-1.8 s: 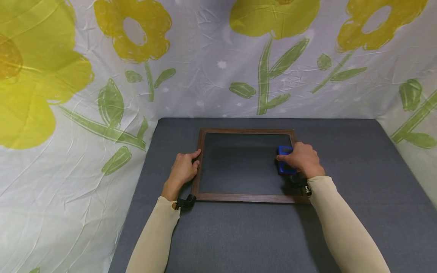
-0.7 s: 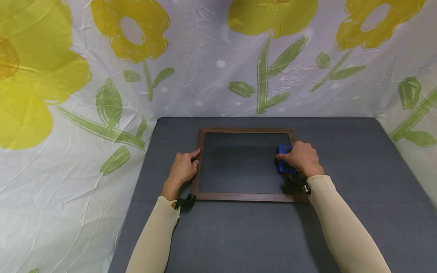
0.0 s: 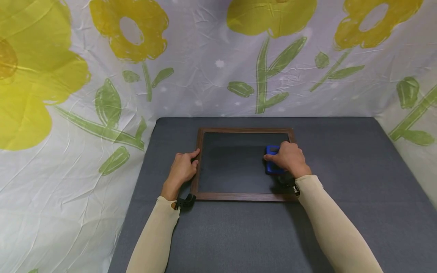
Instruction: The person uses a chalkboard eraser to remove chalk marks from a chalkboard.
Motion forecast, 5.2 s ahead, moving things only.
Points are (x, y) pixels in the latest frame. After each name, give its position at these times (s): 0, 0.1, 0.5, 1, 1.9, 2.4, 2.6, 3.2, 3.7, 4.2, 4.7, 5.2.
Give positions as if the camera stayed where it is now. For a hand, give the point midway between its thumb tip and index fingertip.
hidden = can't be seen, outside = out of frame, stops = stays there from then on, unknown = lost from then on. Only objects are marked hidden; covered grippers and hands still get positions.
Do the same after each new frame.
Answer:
blue chalkboard eraser: (274, 159) (272, 159) (266, 160) (260, 161) (247, 163) (236, 163) (233, 164) (221, 165) (214, 165) stops
right hand: (269, 154) (267, 154) (261, 155) (255, 155) (240, 157) (229, 159) (226, 159) (213, 161) (205, 161) stops

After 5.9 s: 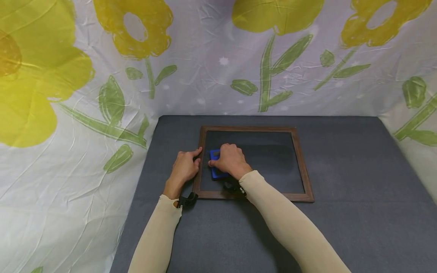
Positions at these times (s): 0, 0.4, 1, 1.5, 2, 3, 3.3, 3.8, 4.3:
blue chalkboard eraser: (218, 164) (223, 163) (230, 163) (237, 162) (245, 161) (259, 160) (264, 159) (272, 158) (280, 157)
right hand: (212, 158) (217, 158) (224, 158) (231, 157) (239, 156) (254, 155) (258, 155) (266, 155) (274, 157)

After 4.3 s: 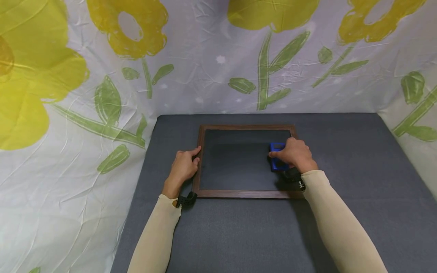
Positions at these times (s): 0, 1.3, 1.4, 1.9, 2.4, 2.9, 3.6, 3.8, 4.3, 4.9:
blue chalkboard eraser: (279, 156) (285, 156) (285, 156) (284, 156) (275, 156) (263, 157) (245, 158) (240, 159) (231, 159) (221, 160)
right hand: (273, 156) (279, 154) (279, 154) (279, 153) (270, 152) (258, 152) (237, 154) (233, 154) (222, 156) (213, 156)

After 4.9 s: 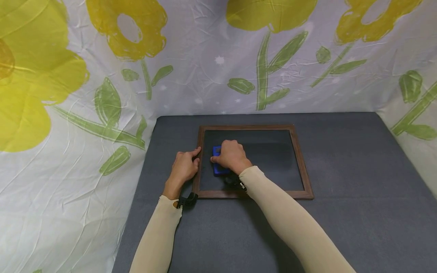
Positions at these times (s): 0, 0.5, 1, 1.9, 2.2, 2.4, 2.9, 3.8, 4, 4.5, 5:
blue chalkboard eraser: (221, 161) (217, 161) (218, 161) (231, 161) (240, 160) (246, 159) (259, 157) (277, 156) (281, 156) (286, 156) (285, 156)
right hand: (213, 156) (210, 156) (211, 155) (224, 157) (233, 155) (239, 155) (253, 153) (272, 153) (275, 154) (279, 154) (279, 153)

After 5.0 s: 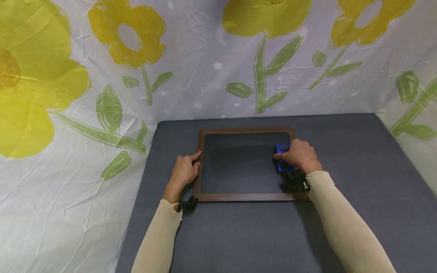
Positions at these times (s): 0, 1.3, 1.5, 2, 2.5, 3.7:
blue chalkboard eraser: (285, 159) (262, 159) (257, 159) (240, 159) (225, 159) (227, 165)
right hand: (278, 155) (255, 153) (250, 152) (232, 154) (218, 156) (218, 164)

